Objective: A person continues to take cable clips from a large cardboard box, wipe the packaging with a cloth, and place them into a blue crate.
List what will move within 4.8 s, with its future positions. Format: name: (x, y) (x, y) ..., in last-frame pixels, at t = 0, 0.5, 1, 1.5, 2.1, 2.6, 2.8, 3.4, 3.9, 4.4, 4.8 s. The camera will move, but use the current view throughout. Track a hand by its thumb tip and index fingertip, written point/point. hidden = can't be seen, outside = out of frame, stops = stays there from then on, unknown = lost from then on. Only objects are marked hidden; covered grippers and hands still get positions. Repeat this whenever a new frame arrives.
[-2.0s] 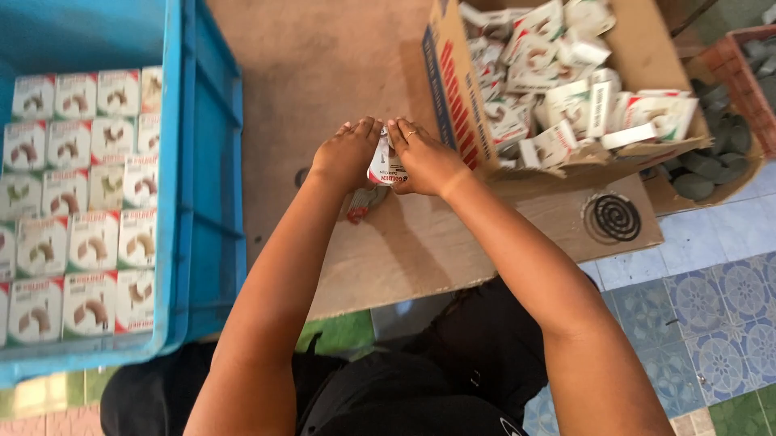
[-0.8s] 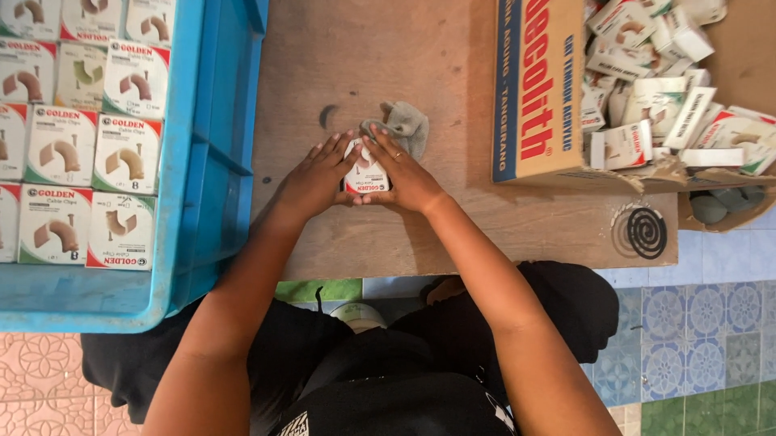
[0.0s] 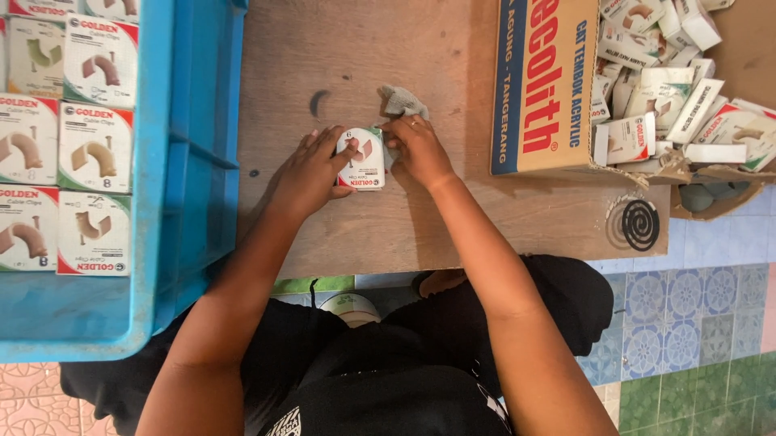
grey glove used as a wiping cloth: (403, 115) (412, 126) (407, 134) (410, 132) (410, 135) (406, 132) (413, 126) (411, 128) (410, 125) (404, 134) (402, 134)
left hand: (351, 191)/(356, 148) (356, 192)/(361, 149) (358, 194)/(361, 143) (355, 193)/(354, 139) (359, 195)/(356, 138) (354, 191)/(359, 138) (353, 193)/(347, 121) stops
right hand: (387, 141)/(381, 132) (393, 165)/(394, 143) (363, 168)/(364, 148) (348, 201)/(359, 145) (361, 233)/(365, 182) (353, 205)/(358, 160) (340, 187)/(353, 140) (332, 182)/(346, 138) (339, 173)/(350, 129) (352, 224)/(348, 175) (349, 224)/(348, 175)

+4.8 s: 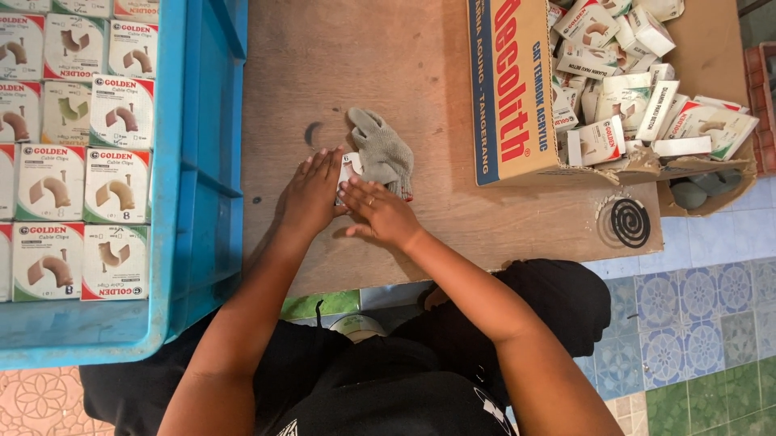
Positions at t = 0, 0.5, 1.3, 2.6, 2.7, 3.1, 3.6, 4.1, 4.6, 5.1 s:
right hand: (344, 238)/(340, 194) (344, 223)/(347, 177) (345, 207)/(350, 161) (347, 230)/(352, 178) (341, 211)/(348, 163) (336, 217)/(346, 168) (326, 214)/(340, 166) (333, 209)/(343, 162) (334, 212)/(350, 165) (347, 251)/(345, 202)

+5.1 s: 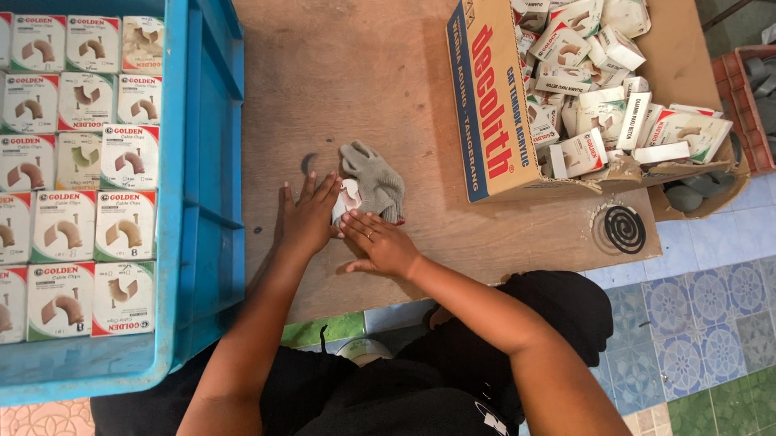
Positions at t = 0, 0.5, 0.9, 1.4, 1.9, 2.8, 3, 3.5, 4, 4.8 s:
grey glove used as a wiping cloth: (373, 179) (373, 175) (374, 171) (374, 169) (375, 162) (375, 169) (372, 167) (373, 166) (370, 173) (374, 165)
right hand: (346, 273)/(341, 226) (346, 250)/(345, 212) (363, 254)/(353, 224) (350, 242)/(341, 205) (349, 211)/(352, 175) (328, 230)/(335, 193) (335, 228)/(341, 190) (343, 238)/(342, 201) (345, 251)/(338, 224) (345, 233)/(344, 196)

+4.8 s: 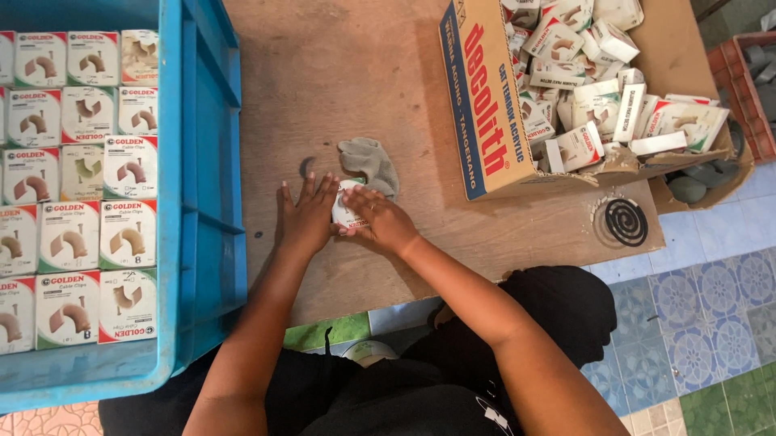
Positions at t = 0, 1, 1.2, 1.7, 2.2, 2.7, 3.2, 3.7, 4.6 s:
small white cable clip box: (348, 208) (352, 208) (351, 209) (348, 197) (345, 197) (326, 191) (332, 206) stops
left hand: (345, 229)/(336, 178) (343, 230)/(336, 180) (343, 232)/(338, 181) (337, 223)/(341, 174) (339, 214)/(341, 180) (334, 200)/(340, 188) (340, 234)/(346, 217) (352, 243)/(342, 211) (344, 240)/(327, 185)
right hand: (344, 235)/(343, 199) (342, 205)/(351, 167) (357, 239)/(348, 180) (357, 220)/(348, 167) (351, 223)/(345, 174) (352, 200)/(346, 190) (359, 225)/(354, 228) (350, 237)/(347, 229) (333, 230)/(333, 199)

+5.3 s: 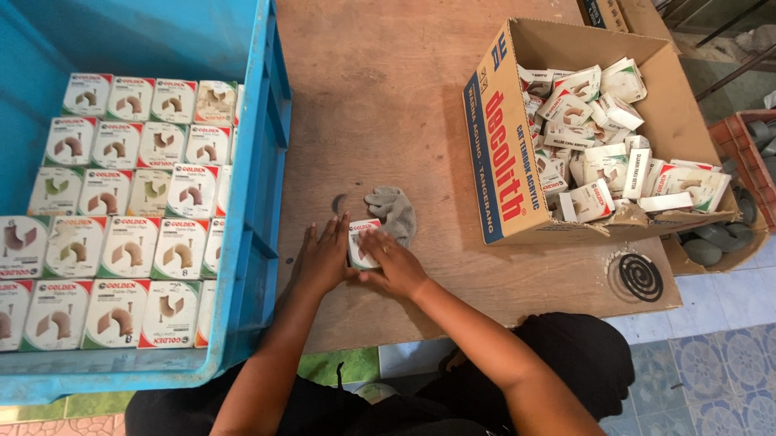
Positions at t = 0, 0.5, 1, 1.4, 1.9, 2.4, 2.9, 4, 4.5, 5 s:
right hand: (358, 280)/(361, 242) (350, 281)/(350, 242) (355, 284)/(351, 255) (346, 265)/(351, 236) (357, 288)/(353, 256) (383, 277)/(374, 259) (360, 288)/(357, 262) (344, 254)/(349, 225) (345, 278)/(349, 244) (351, 292)/(351, 260)

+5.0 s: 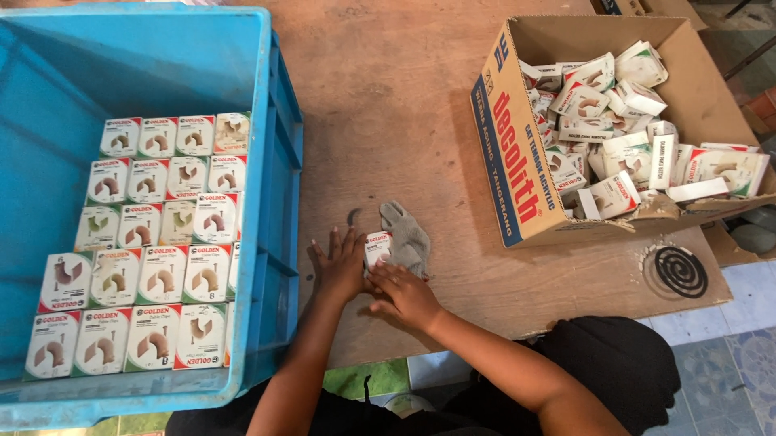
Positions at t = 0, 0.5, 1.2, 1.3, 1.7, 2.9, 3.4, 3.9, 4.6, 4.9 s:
grey glove used as a wiping cloth: (406, 237) (407, 233) (410, 227) (410, 232) (407, 234) (406, 234) (416, 220) stops
left hand: (368, 285)/(364, 235) (375, 286)/(370, 235) (375, 280)/(371, 236) (375, 288)/(370, 237) (378, 289)/(369, 238) (376, 290)/(370, 238) (380, 292)/(372, 241) (376, 272)/(376, 226) (383, 267)/(380, 253) (388, 286)/(381, 250)
right hand: (369, 308)/(368, 276) (372, 300)/(372, 269) (366, 276)/(378, 240) (366, 303)/(375, 260) (368, 303)/(371, 267) (374, 303)/(371, 268) (391, 293)/(379, 236) (389, 264)/(379, 222) (394, 260)/(384, 252) (395, 281)/(386, 270)

